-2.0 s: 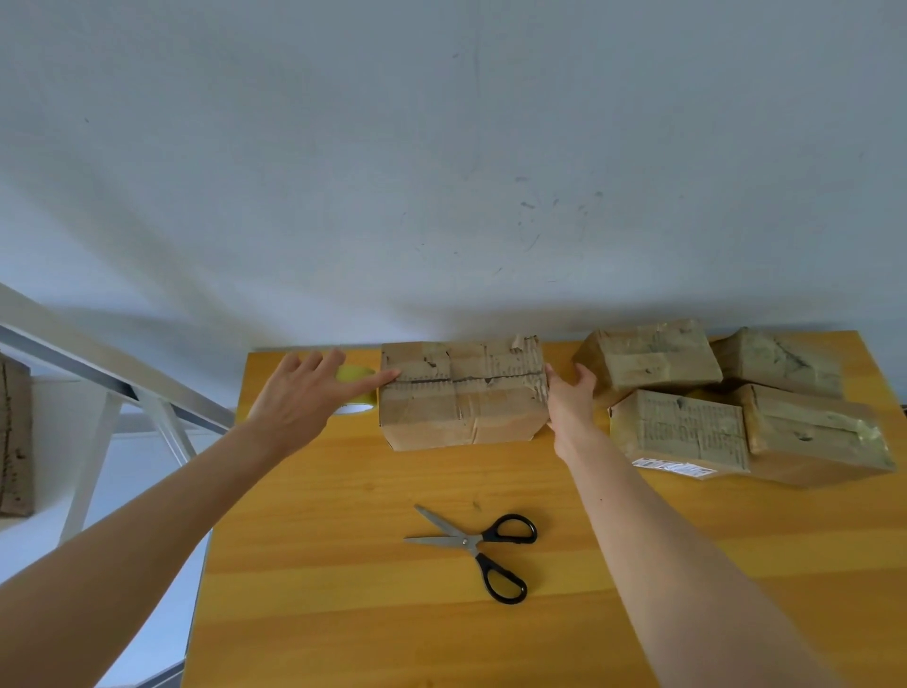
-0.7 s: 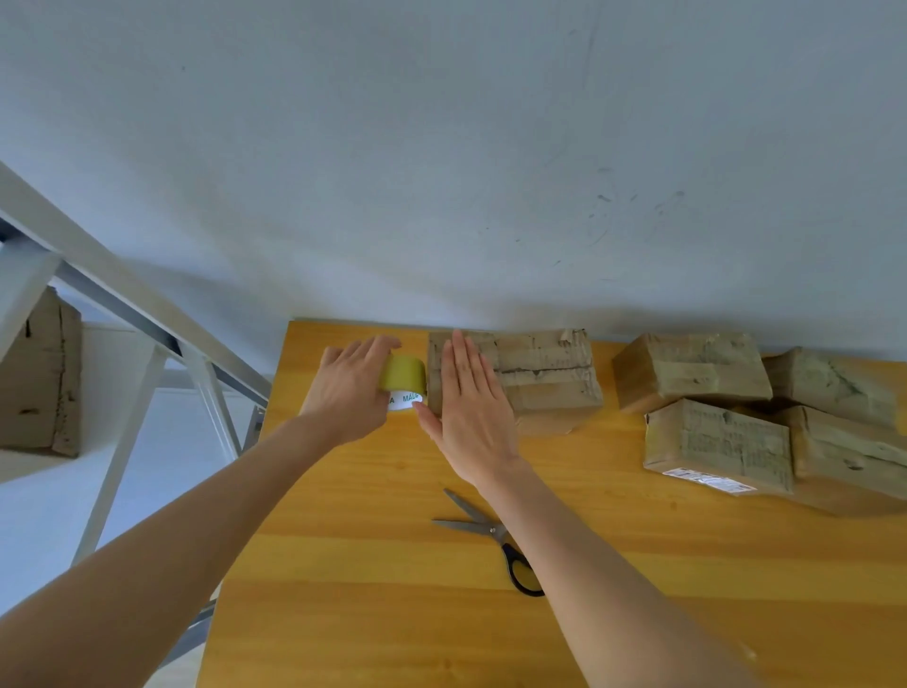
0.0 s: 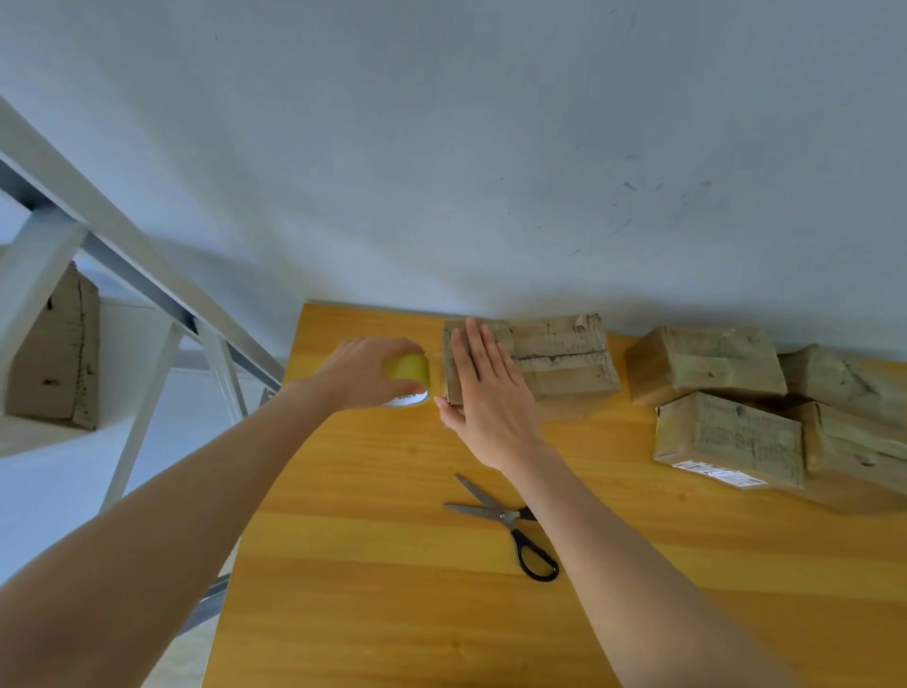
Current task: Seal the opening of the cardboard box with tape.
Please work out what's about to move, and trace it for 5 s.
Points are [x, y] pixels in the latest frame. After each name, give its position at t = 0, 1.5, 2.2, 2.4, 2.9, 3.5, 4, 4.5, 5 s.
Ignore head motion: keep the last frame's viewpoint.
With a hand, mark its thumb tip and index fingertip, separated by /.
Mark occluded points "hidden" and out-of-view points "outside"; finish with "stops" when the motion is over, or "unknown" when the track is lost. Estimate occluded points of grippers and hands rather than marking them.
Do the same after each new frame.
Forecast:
yellowish roll of clear tape: [404, 379] [385, 381] [355, 361] [365, 365] [369, 378] [370, 400] [371, 403] [392, 364] [389, 356]
black-handled scissors: [510, 519] [451, 459] [457, 434] [454, 439] [453, 483] stops
left hand: [424, 384]/[423, 346] [426, 390]/[421, 355] [400, 384]/[397, 339] [392, 379]/[386, 338] [400, 393]/[389, 364] [406, 405]/[391, 371] [407, 414]/[391, 376] [413, 385]/[386, 279] [337, 369]/[403, 304]
right hand: [433, 392]/[460, 326] [423, 450]/[439, 499] [427, 431]/[453, 479] [423, 441]/[463, 482] [466, 497]/[486, 477] [475, 500]/[481, 472] [424, 424]/[441, 446] [436, 362]/[431, 366] [526, 347]/[521, 353]

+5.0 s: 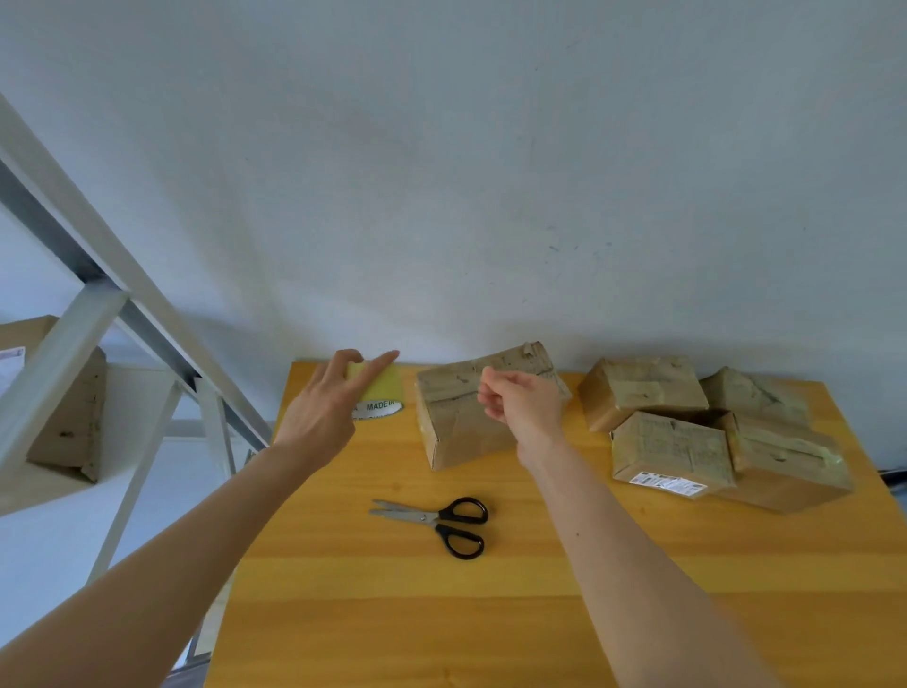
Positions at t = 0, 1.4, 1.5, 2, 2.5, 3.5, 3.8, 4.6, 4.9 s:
brown cardboard box: [485, 403] [498, 393] [498, 393] [491, 392] [493, 391] [492, 384] [491, 383] [481, 393] [481, 393]
yellowish roll of clear tape: [374, 390] [385, 400] [384, 400] [388, 401] [388, 406] [385, 415] [371, 415] [366, 425] [363, 425]
black-handled scissors: [437, 521] [437, 521] [437, 521] [437, 521] [437, 521] [437, 521] [437, 521] [433, 517] [434, 500]
left hand: [330, 404]/[385, 345] [346, 429]/[436, 368] [347, 428]/[437, 371] [376, 404]/[432, 360] [379, 396]/[431, 355] [398, 401]/[395, 374] [396, 414]/[393, 392] [396, 419]/[391, 401] [394, 416]/[389, 400]
right hand: [487, 372]/[483, 377] [546, 339]/[547, 347] [546, 341]/[547, 348] [548, 338]/[547, 346] [478, 383]/[504, 343] [420, 422]/[425, 363] [417, 428]/[424, 368] [451, 528]/[459, 506] [419, 526]/[456, 525]

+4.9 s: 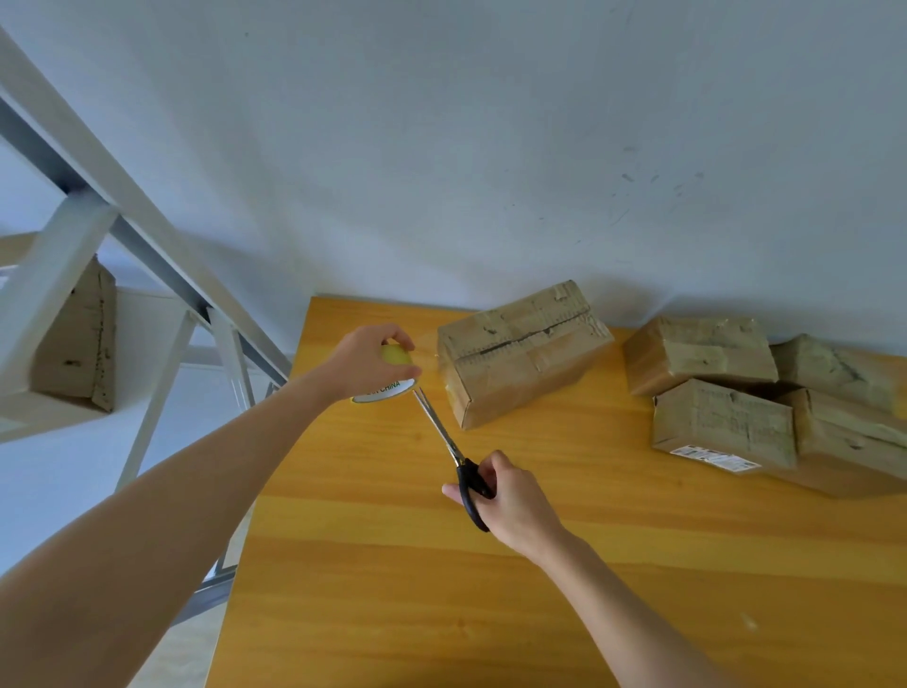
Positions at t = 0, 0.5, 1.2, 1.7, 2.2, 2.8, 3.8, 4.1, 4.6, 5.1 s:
yellowish roll of clear tape: [385, 372] [386, 376] [374, 388] [387, 404] [389, 418] [378, 415] stops
black-handled scissors: [458, 458] [446, 405] [454, 410] [453, 415] [482, 465] [479, 478] [490, 480] stops
left hand: [420, 366]/[414, 348] [424, 373]/[416, 354] [403, 383]/[399, 386] [395, 421]/[400, 373] [418, 393]/[394, 349] [467, 372]/[451, 312] [520, 354]/[500, 310] [524, 369]/[488, 326] [529, 366]/[501, 307] [532, 370]/[471, 292]
right hand: [441, 485]/[480, 486] [423, 406]/[450, 439] [433, 415]/[473, 456] [427, 417]/[473, 451] [483, 487]/[513, 460] [491, 519]/[509, 501] [511, 367]/[527, 308] [513, 370]/[517, 303] [509, 382]/[516, 306] [527, 383]/[560, 298]

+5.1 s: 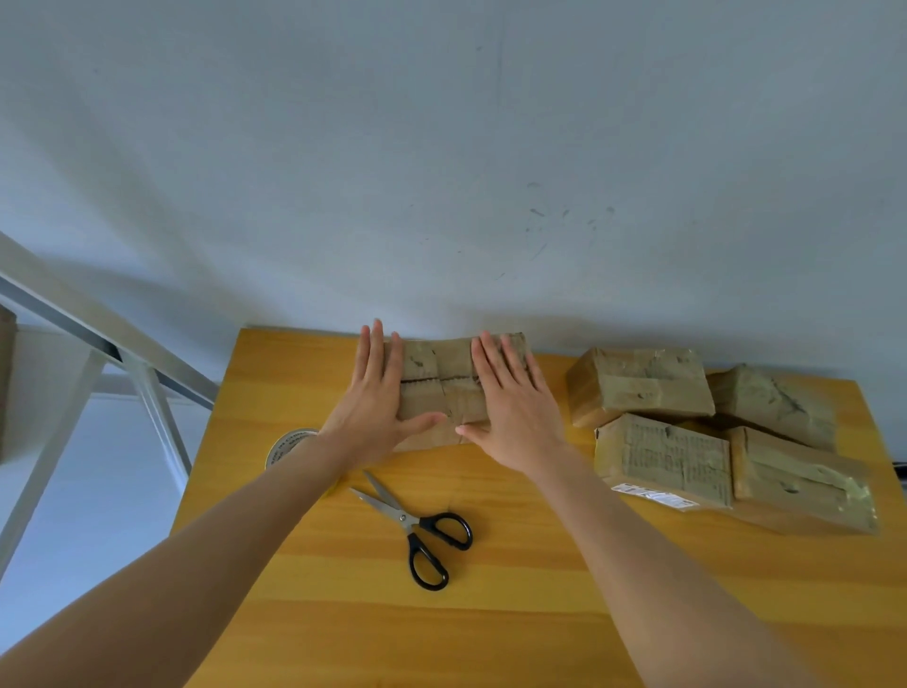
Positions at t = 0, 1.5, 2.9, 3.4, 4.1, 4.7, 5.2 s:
yellowish roll of clear tape: [296, 458] [307, 474] [319, 494] [337, 493] [330, 481] [271, 430] [285, 418]
left hand: [447, 413]/[389, 328] [314, 487]/[292, 511] [329, 489]/[305, 510] [345, 506]/[336, 512] [337, 475]/[281, 481] [308, 406]/[252, 423] [317, 398]/[310, 391]
right hand: [451, 423]/[482, 333] [313, 479]/[327, 430] [349, 479]/[351, 461] [371, 456]/[368, 460] [402, 453]/[409, 450] [466, 394]/[482, 394] [468, 388]/[507, 379]

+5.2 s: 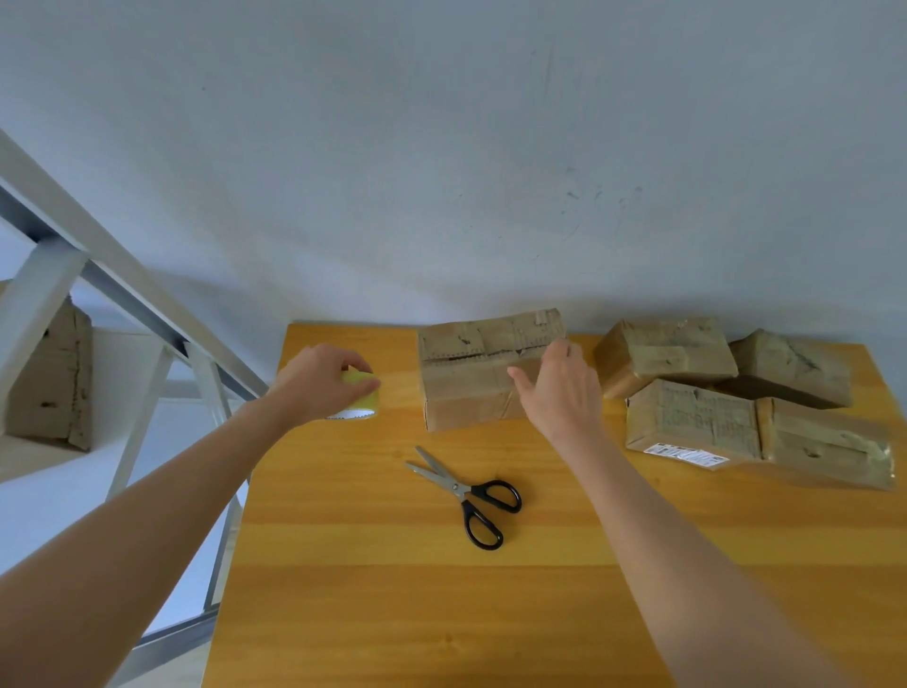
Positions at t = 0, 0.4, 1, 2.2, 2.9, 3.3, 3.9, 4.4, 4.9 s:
yellowish roll of clear tape: [351, 394] [351, 394] [351, 393] [341, 408] [362, 445] [360, 455] stops
black-handled scissors: [465, 492] [464, 493] [453, 493] [434, 441] [457, 493] stops
left hand: [379, 375]/[370, 370] [377, 375]/[384, 372] [374, 373]/[388, 377] [369, 420]/[354, 413] [382, 475]/[382, 443] [403, 439]/[389, 419] [448, 378]/[444, 333] [465, 377]/[441, 336] [482, 358]/[461, 318]
right hand: [515, 360]/[549, 350] [479, 499]/[490, 469] [435, 523]/[471, 513] [408, 440]/[453, 481] [456, 511]/[499, 473] [477, 571]/[485, 530] [491, 392]/[496, 358] [507, 383]/[511, 347] [500, 353]/[508, 310]

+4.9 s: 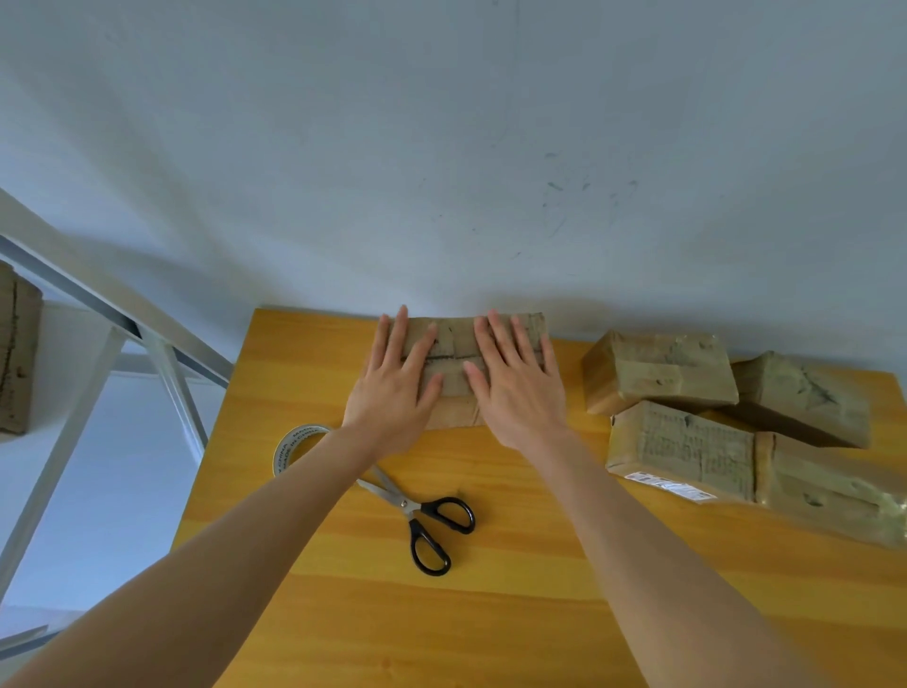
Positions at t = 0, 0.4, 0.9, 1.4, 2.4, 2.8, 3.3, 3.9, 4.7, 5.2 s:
yellowish roll of clear tape: [306, 455] [306, 455] [306, 455] [306, 455] [312, 462] [302, 455] [277, 433] [312, 389] [330, 373] [336, 373]
left hand: [443, 365]/[427, 318] [450, 372]/[424, 316] [435, 350]/[419, 298] [460, 368]/[435, 309] [316, 504]/[324, 475] [303, 475]/[308, 471] [282, 419]/[268, 429] [296, 409]/[304, 350] [341, 387]/[373, 352] [345, 388]/[378, 353]
right hand: [465, 361]/[481, 313] [476, 356]/[514, 309] [474, 350]/[492, 299] [466, 363]/[478, 311] [398, 484]/[396, 464] [331, 463]/[346, 451] [318, 420]/[323, 407] [376, 353]/[377, 360] [412, 339]/[418, 354] [421, 347]/[452, 347]

